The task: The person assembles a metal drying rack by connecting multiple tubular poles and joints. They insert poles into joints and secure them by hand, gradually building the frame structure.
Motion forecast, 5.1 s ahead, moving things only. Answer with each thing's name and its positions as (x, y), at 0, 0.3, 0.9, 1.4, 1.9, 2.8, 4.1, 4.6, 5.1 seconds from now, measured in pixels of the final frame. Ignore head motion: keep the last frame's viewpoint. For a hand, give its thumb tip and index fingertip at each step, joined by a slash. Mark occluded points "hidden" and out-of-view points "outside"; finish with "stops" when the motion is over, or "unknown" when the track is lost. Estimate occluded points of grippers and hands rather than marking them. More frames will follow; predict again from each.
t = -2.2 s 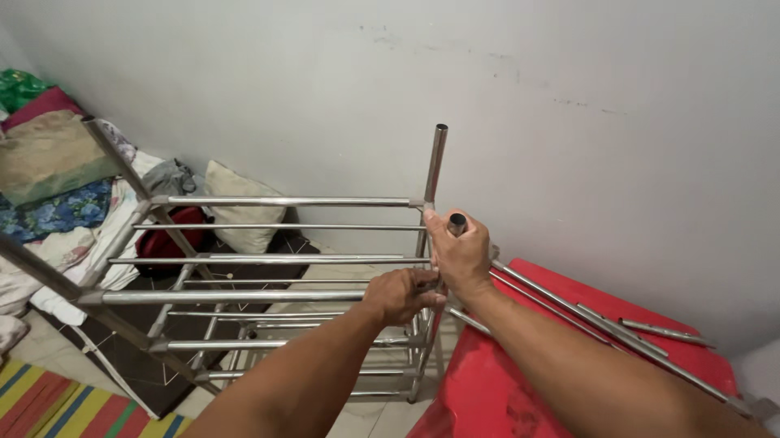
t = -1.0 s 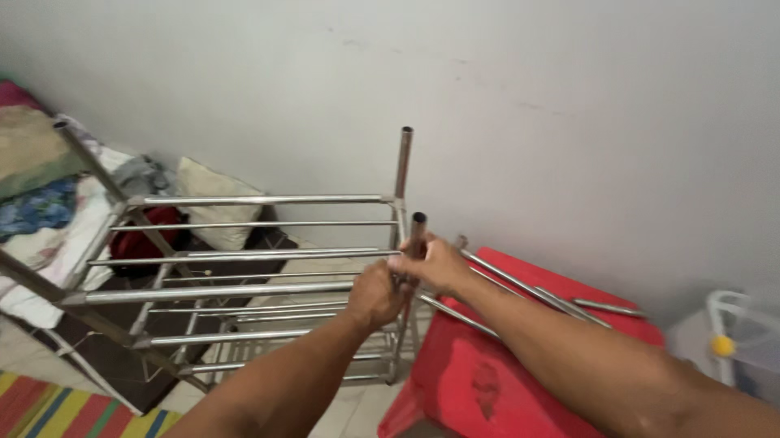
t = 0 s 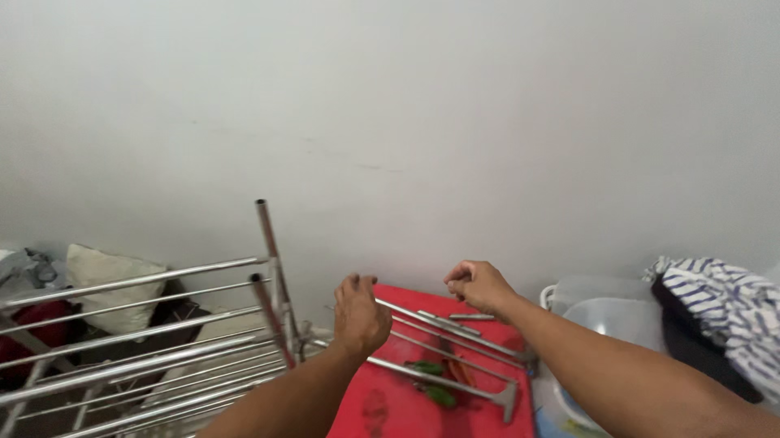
long steel pole with corner joints on both ends: (429, 322) (429, 322) (429, 322) (429, 322) (429, 322) (429, 322) (447, 255) (405, 266) (303, 326)
short steel tube with side holes: (448, 324) (448, 324) (448, 324) (448, 324) (448, 324) (448, 324) (474, 248) (429, 249) (305, 296)
left hand: (378, 307)/(372, 279) (415, 313)/(411, 293) (416, 325)/(412, 309) (403, 332)/(400, 319) (397, 357)/(391, 346) (390, 356)/(381, 345) (459, 264)/(452, 264) (417, 260)/(417, 265) (304, 296)/(259, 328)
right hand: (453, 286)/(449, 283) (489, 283)/(485, 282) (490, 303)/(487, 301) (478, 316)/(474, 314) (466, 333)/(466, 330) (463, 340)/(463, 322) (485, 293)/(482, 270) (454, 304)/(447, 279) (347, 351)/(339, 324)

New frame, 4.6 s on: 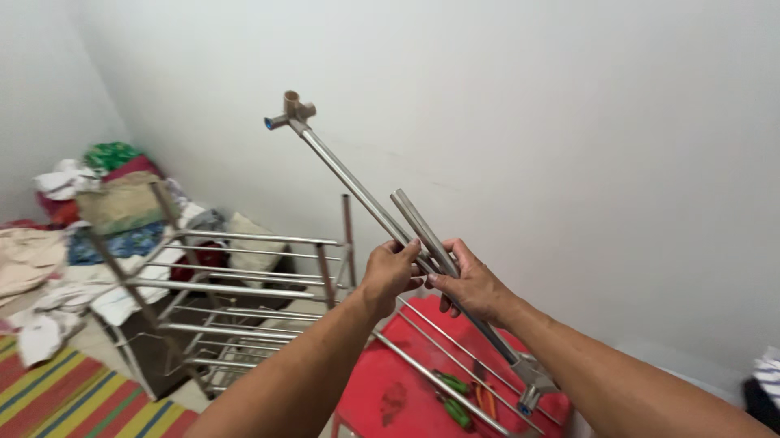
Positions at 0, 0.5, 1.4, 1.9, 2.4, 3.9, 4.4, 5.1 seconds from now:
long steel pole with corner joints on both ends: (408, 243) (321, 262) (294, 234) (313, 251) (334, 269) (359, 293) (362, 291) (373, 275)
short steel tube with side holes: (424, 231) (326, 241) (266, 227) (287, 258) (243, 244) (228, 268) (222, 259) (215, 270)
left hand: (417, 240)/(421, 248) (322, 233)/(296, 254) (274, 218)/(276, 227) (291, 236)/(296, 240) (209, 216)/(244, 217) (193, 233)/(232, 236) (194, 228)/(215, 225) (191, 223)/(217, 235)
right hand: (430, 276)/(435, 259) (342, 284)/(344, 266) (301, 268)/(311, 241) (322, 264)/(327, 265) (343, 277)/(338, 292) (340, 285)/(341, 306) (347, 274)/(346, 285) (345, 255)/(343, 252)

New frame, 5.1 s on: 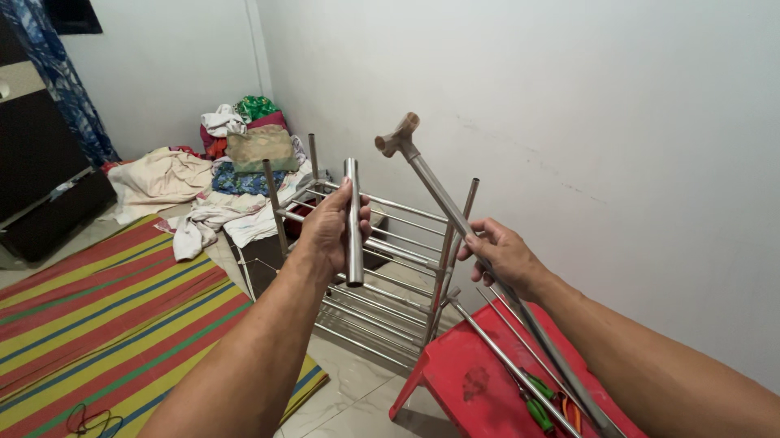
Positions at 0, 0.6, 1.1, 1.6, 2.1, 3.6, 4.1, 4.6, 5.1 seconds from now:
long steel pole with corner joints on both ends: (487, 262) (492, 267) (508, 265) (509, 254) (518, 236) (531, 238) (548, 242) (548, 240) (491, 228)
short steel tube with side holes: (353, 223) (355, 225) (353, 231) (349, 236) (340, 244) (348, 273) (348, 280) stops
left hand: (344, 178)/(361, 193) (343, 186)/(367, 197) (348, 182)/(362, 188) (349, 188)/(362, 196) (348, 201)/(360, 185) (359, 206)/(373, 222) (357, 212)/(374, 232) (355, 216)/(370, 230) (360, 219)/(379, 230)
right hand: (468, 236)/(461, 234) (469, 236)/(460, 236) (474, 237)/(462, 221) (466, 224)/(455, 216) (469, 217)/(460, 208) (467, 228)/(461, 228) (466, 234)/(461, 232) (477, 238)/(473, 232) (495, 196)/(482, 195)

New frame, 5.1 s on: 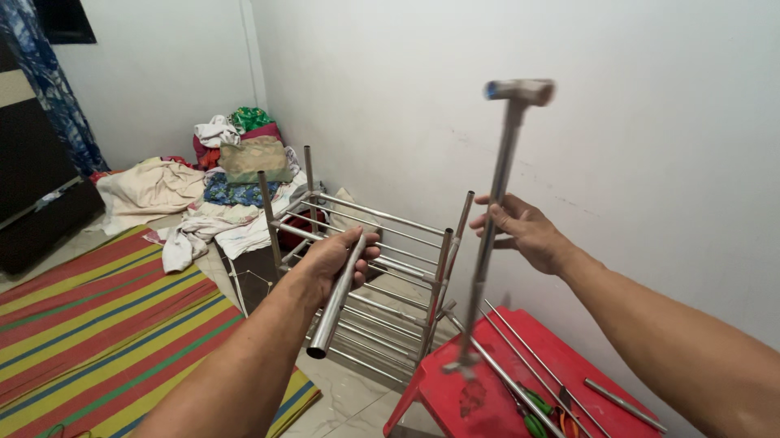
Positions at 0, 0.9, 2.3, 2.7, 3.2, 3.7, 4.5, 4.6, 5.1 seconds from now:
long steel pole with corner joints on both ends: (487, 237) (468, 244) (486, 228) (491, 227) (498, 228) (510, 222) (571, 214) (575, 213) (592, 193)
short steel tube with side holes: (340, 290) (325, 283) (319, 286) (326, 290) (328, 301) (341, 301) (395, 287) (402, 285) (410, 272)
left hand: (357, 228)/(375, 239) (325, 231)/(347, 235) (319, 236)/(336, 242) (321, 217)/(352, 241) (338, 228)/(346, 233) (351, 227)/(357, 231) (389, 227)/(393, 221) (395, 226)/(415, 226) (407, 221)/(428, 235)
right hand: (491, 206)/(478, 204) (541, 216)/(546, 210) (565, 222)/(561, 220) (568, 221)/(562, 219) (578, 223)/(578, 220) (564, 208)/(560, 208) (516, 186)/(502, 201) (522, 184)/(506, 198) (542, 167)/(522, 183)

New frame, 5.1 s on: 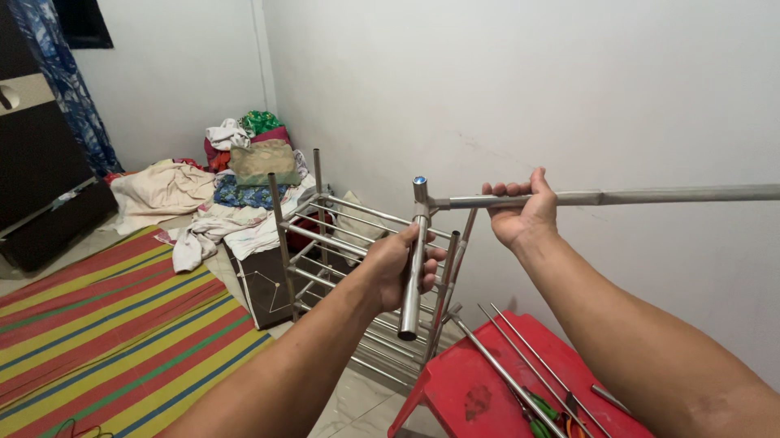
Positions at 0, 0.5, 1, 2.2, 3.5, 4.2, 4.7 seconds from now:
long steel pole with corner joints on both ends: (597, 197) (603, 201) (607, 202) (611, 200) (564, 208) (560, 238) (601, 124)
short steel tube with side holes: (414, 275) (416, 268) (417, 270) (419, 270) (396, 250) (414, 267) (439, 295)
left hand: (411, 225)/(432, 238) (417, 216)/(428, 218) (420, 218)/(432, 219) (425, 218)/(430, 226) (398, 186)/(416, 203) (427, 197)/(439, 215) (432, 223)/(444, 246)
right hand: (546, 171)/(526, 187) (541, 175)/(533, 190) (540, 176)/(535, 191) (539, 177)/(537, 192) (478, 207)/(473, 229) (442, 197)/(447, 210) (448, 183)/(447, 177)

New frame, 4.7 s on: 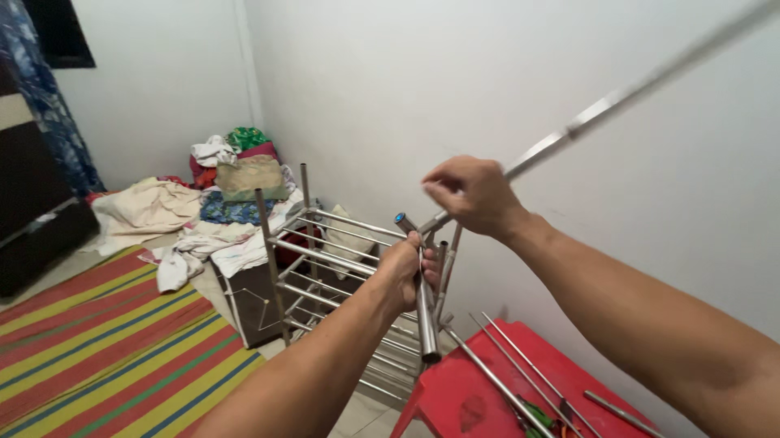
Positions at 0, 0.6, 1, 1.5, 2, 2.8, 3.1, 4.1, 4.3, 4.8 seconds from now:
long steel pole with corner joints on both ends: (573, 129) (480, 54) (484, 75) (464, 77) (477, 74) (493, 66) (505, 71) (496, 100) (496, 109) (498, 176)
short steel tube with side holes: (424, 299) (443, 279) (449, 283) (452, 283) (463, 282) (465, 282) (472, 264) (472, 293) (464, 297) (373, 295)
left hand: (416, 229)/(428, 251) (430, 226)/(453, 236) (450, 260)/(468, 263) (442, 259)/(460, 265) (456, 261)/(467, 261) (451, 249)/(467, 253) (456, 248)/(482, 252) (458, 261)/(470, 268) (447, 260)/(461, 271) (378, 260)/(390, 272)
right hand: (428, 187)/(427, 183) (433, 206)/(431, 225) (438, 216)/(434, 230) (448, 199)/(432, 233) (434, 221)/(440, 232) (438, 214)/(440, 222) (442, 210)/(446, 226) (437, 234)/(441, 249) (433, 239)/(436, 257) (502, 162)/(496, 173)

